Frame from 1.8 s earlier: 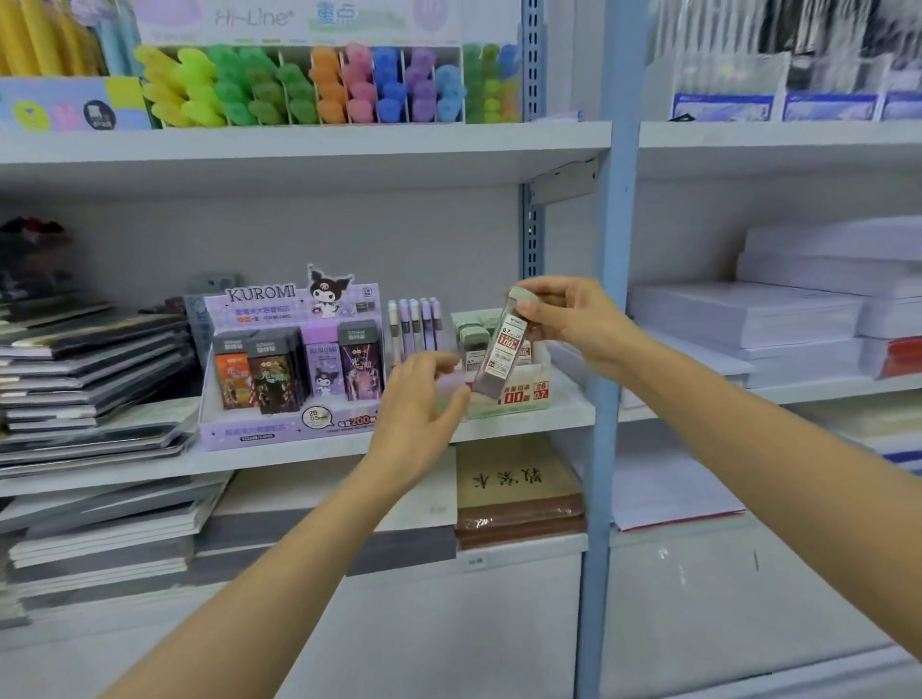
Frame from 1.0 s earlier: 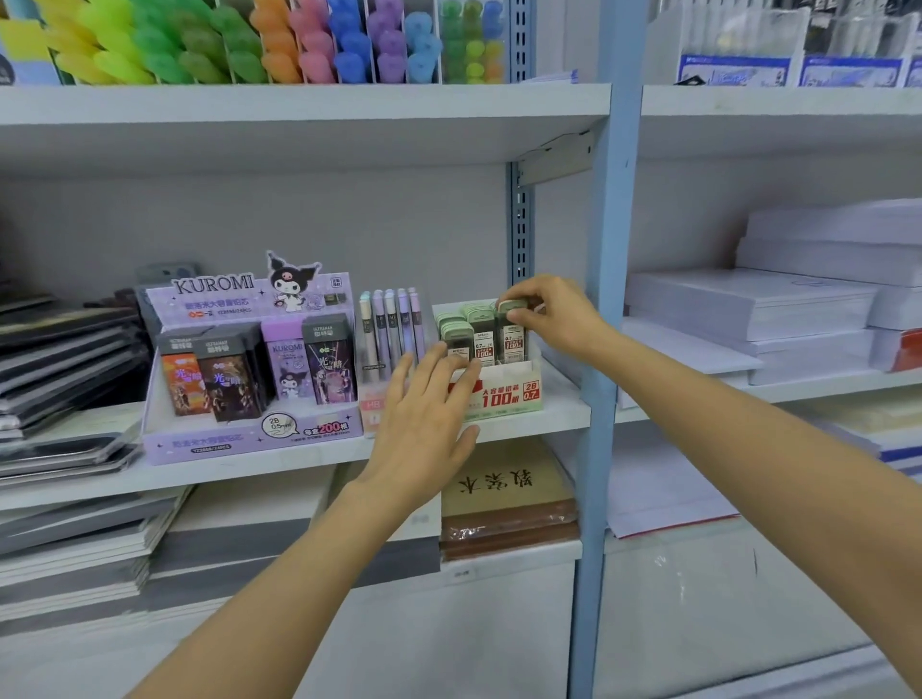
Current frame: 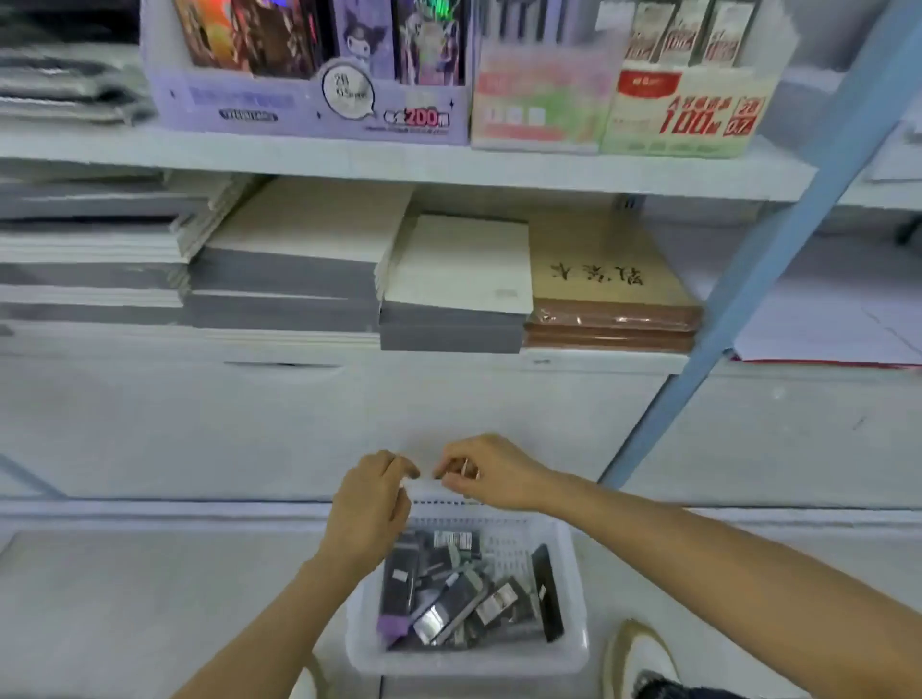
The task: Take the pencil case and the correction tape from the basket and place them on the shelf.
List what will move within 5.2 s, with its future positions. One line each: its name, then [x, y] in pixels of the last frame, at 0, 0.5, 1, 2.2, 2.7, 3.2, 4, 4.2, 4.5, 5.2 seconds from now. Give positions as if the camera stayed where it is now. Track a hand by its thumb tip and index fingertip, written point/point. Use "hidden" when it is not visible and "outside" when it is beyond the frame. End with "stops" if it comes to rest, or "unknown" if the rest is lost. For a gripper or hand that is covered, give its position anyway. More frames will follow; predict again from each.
purple Kuromi lead case: [399, 588] [399, 588] [399, 588] [399, 590] [413, 522] [391, 446] [395, 150] outside outside outside
green-capped lead refill case: hidden hidden [452, 622] [345, 543] [359, 515] [319, 441] [273, 88] [211, 25] outside [184, 28]
slim gray pen: hidden hidden hidden hidden [367, 510] [320, 410] [262, 63] [220, 25] outside [169, 34]
left hand: [398, 491]/[414, 477] [364, 620]/[376, 565] [384, 584]/[390, 542] [355, 552]/[352, 572] [393, 533]/[378, 545] [370, 433]/[346, 468] [329, 95]/[332, 151] [238, 10]/[292, 55] outside/[247, 27] [209, 10]/[249, 45]
right hand: [444, 474]/[437, 474] [442, 598]/[456, 550] [447, 626]/[456, 593] [387, 569]/[411, 545] [417, 499]/[426, 472] [406, 459]/[395, 461] [401, 78]/[375, 7] outside outside outside

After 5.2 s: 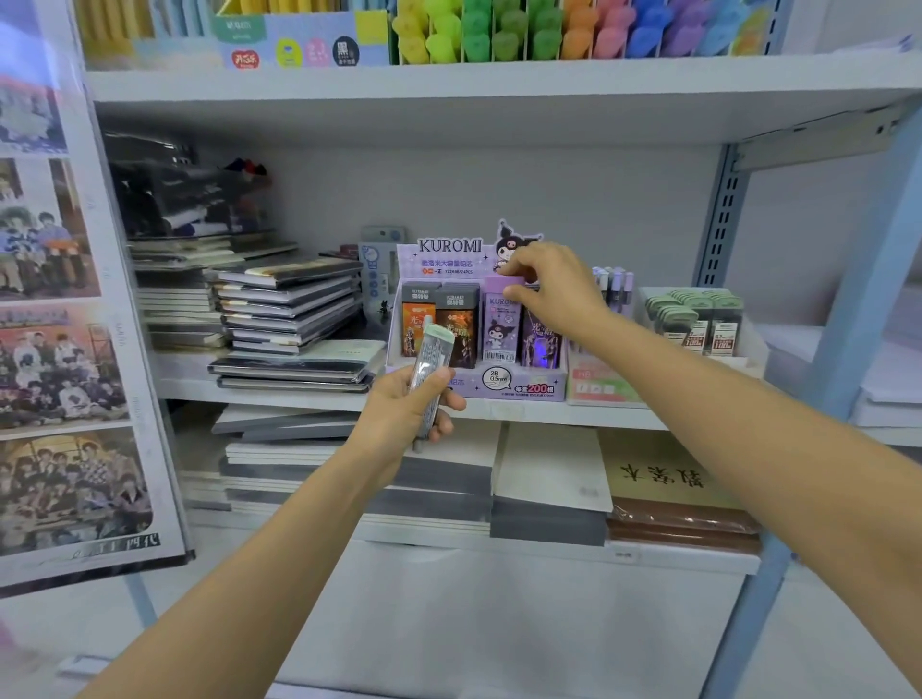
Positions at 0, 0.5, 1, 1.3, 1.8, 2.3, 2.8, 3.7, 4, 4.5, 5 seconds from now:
green-capped lead refill case: [431, 369] [441, 367] [522, 361] [601, 380] [786, 294] [728, 332] hidden hidden [729, 333] stops
slim gray pen: [424, 372] [433, 375] [538, 394] [586, 356] [661, 370] [654, 366] [653, 362] [641, 372] [672, 273] [621, 299] [605, 314]
left hand: [447, 365]/[455, 371] [458, 364]/[462, 370] [536, 360]/[550, 384] [610, 370]/[615, 375] [675, 368]/[679, 356] [663, 379]/[671, 369] [668, 388]/[650, 362] [652, 359]/[637, 335] [595, 374]/[597, 312] [580, 389]/[588, 319] [576, 390]/[588, 321]
right hand: [504, 288]/[504, 274] [502, 291]/[498, 272] [549, 324]/[547, 340] [626, 340]/[616, 319] [812, 262]/[803, 248] [739, 308]/[730, 301] [695, 327]/[683, 321] [665, 312]/[645, 309] [717, 227]/[702, 222] [647, 257]/[630, 260] [611, 271]/[603, 264]

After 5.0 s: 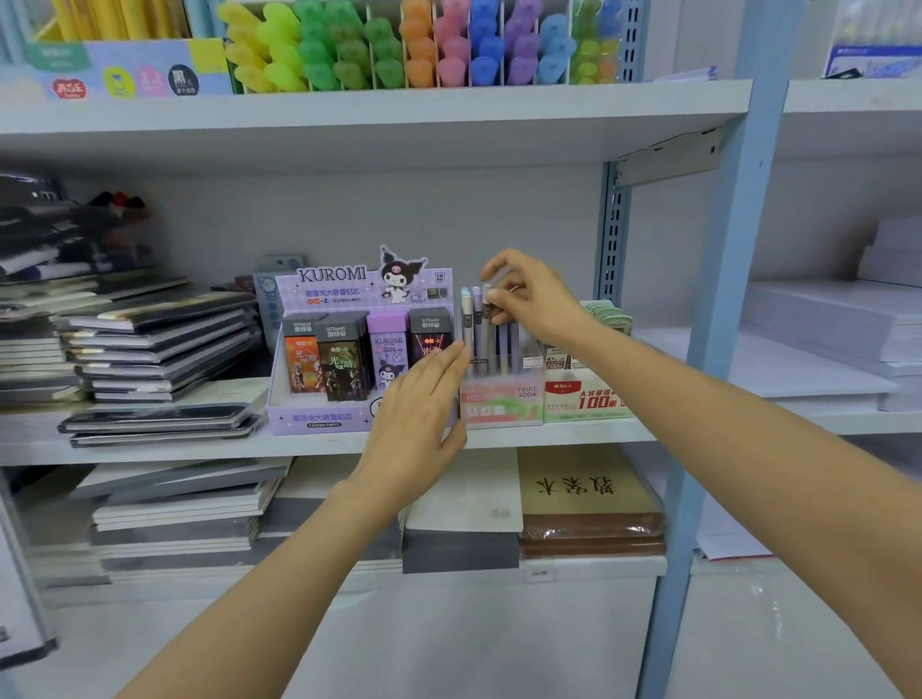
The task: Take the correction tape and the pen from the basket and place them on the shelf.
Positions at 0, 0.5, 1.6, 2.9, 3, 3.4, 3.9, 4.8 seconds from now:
green-capped lead refill case: hidden hidden hidden outside outside [504, 631] [596, 394] [611, 313]
green-capped lead refill case: hidden hidden outside outside outside [443, 656] [463, 595] [508, 466]
slim pale pink pen: hidden hidden outside outside outside [434, 648] [488, 476] [486, 406]
left hand: [462, 415]/[467, 344] [428, 488]/[440, 456] outside outside outside [485, 633]/[463, 661] [518, 472]/[510, 479] [512, 404]/[531, 410]
right hand: [492, 291]/[484, 285] [457, 393]/[449, 399] outside outside outside [509, 629]/[499, 617] [624, 365]/[612, 360] [619, 281]/[610, 275]

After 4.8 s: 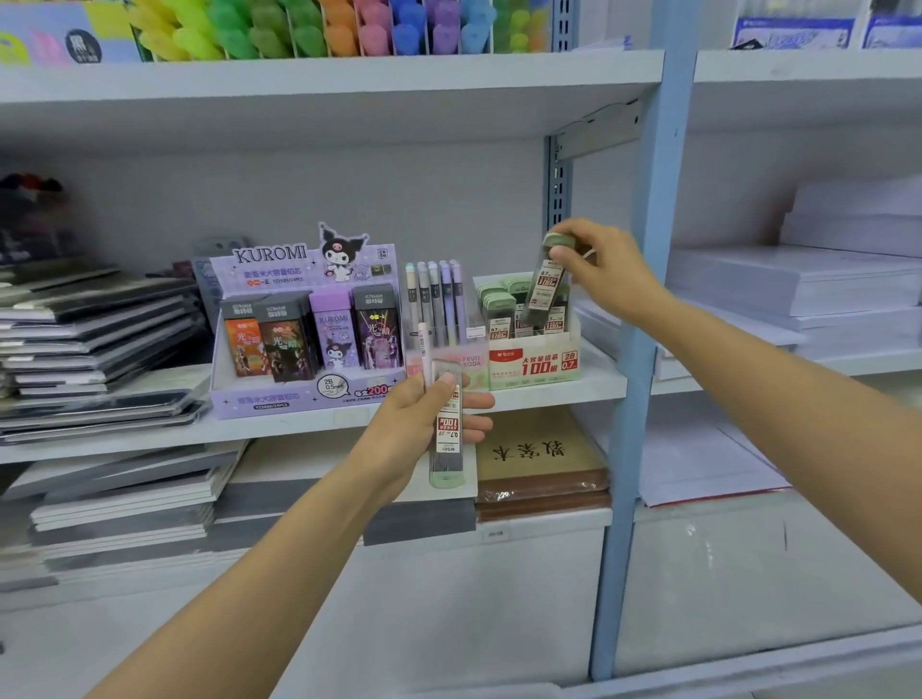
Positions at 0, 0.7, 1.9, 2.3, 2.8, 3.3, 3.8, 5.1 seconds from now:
green-capped lead refill case: [547, 281] [550, 309] hidden hidden hidden hidden hidden hidden
green-capped lead refill case: [448, 429] [454, 425] [517, 368] [567, 273] [551, 310] stops
slim pale pink pen: [428, 375] [431, 371] [450, 367] [459, 352] [467, 357] [425, 358] [432, 388] [442, 302]
left hand: [453, 372]/[472, 377] [455, 367]/[472, 366] [489, 364]/[493, 366] [462, 345]/[488, 358] [467, 367]/[478, 371] [420, 373]/[414, 365] [440, 369]/[426, 362] [409, 391]/[412, 322]
right hand: [553, 249]/[545, 244] [533, 294]/[529, 280] [518, 331]/[505, 318] [580, 245]/[577, 237] [559, 289]/[558, 274] [489, 328]/[480, 319] [422, 339]/[421, 326] [443, 270]/[440, 260]

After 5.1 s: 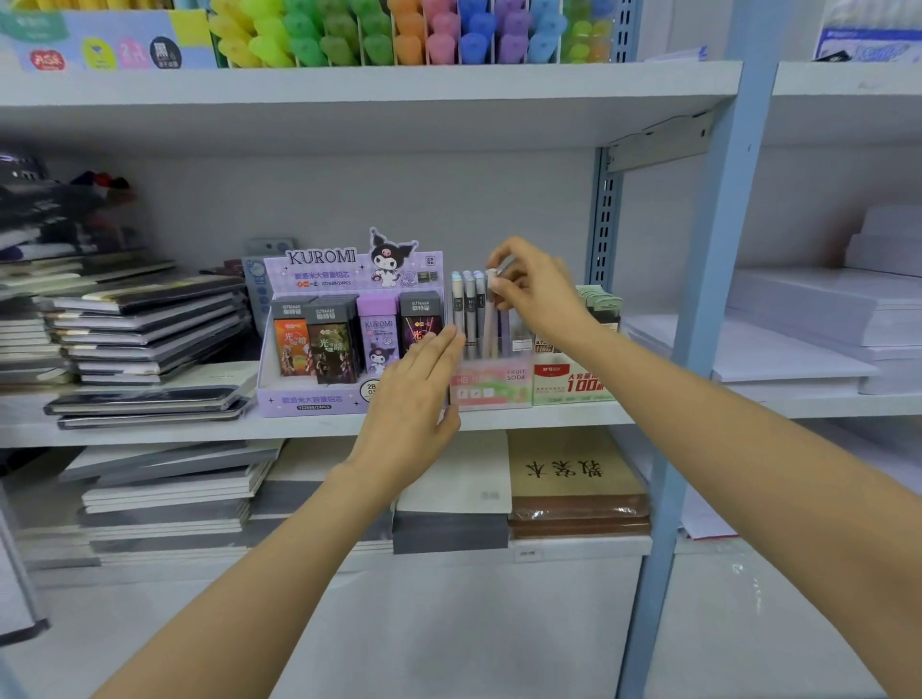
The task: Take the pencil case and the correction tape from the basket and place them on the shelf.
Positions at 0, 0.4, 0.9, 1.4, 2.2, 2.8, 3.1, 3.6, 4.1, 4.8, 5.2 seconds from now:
left hand: [452, 401]/[459, 331] [429, 445]/[443, 401] outside outside outside outside outside outside outside outside outside
right hand: [492, 280]/[490, 270] [471, 354]/[463, 351] outside outside outside outside outside outside outside outside outside/[443, 688]

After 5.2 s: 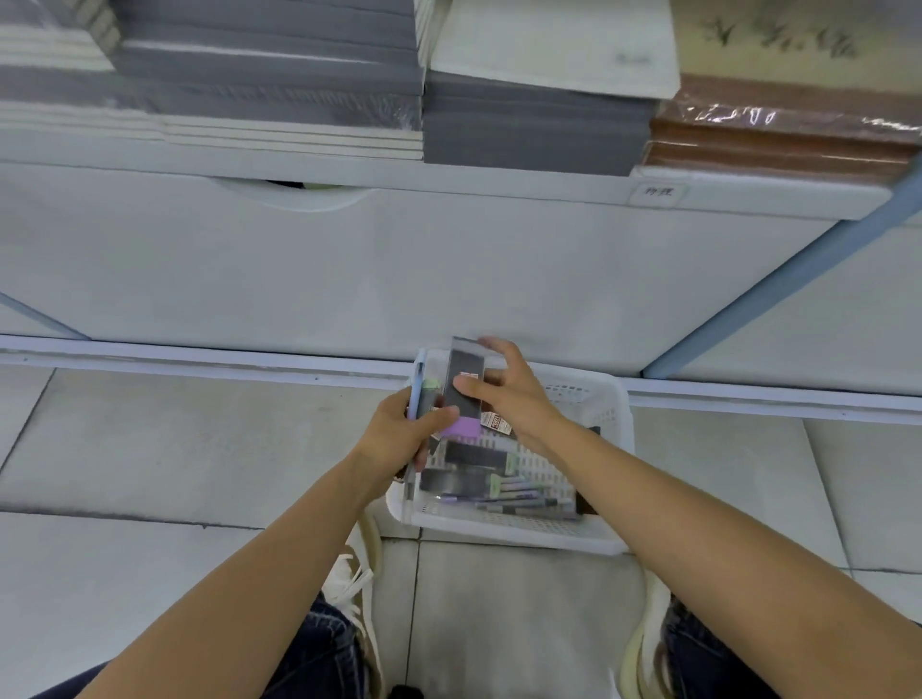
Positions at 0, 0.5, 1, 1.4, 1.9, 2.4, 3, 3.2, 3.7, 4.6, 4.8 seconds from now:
slim light blue pen: [415, 396] [341, 308] [243, 59] hidden hidden hidden hidden hidden hidden hidden hidden
green-capped lead refill case: [428, 408] [331, 362] [288, 87] hidden hidden hidden hidden hidden hidden hidden hidden
slim gray pen with white tip: [411, 476] [334, 395] [268, 340] outside outside outside outside outside outside outside outside
purple Kuromi lead case: [464, 389] [414, 289] [408, 45] hidden hidden hidden hidden hidden hidden hidden hidden
left hand: [454, 405]/[444, 414] [373, 232]/[399, 297] [375, 132]/[349, 135] unknown
right hand: [455, 379]/[476, 341] [459, 303]/[447, 277] [435, 81]/outside unknown

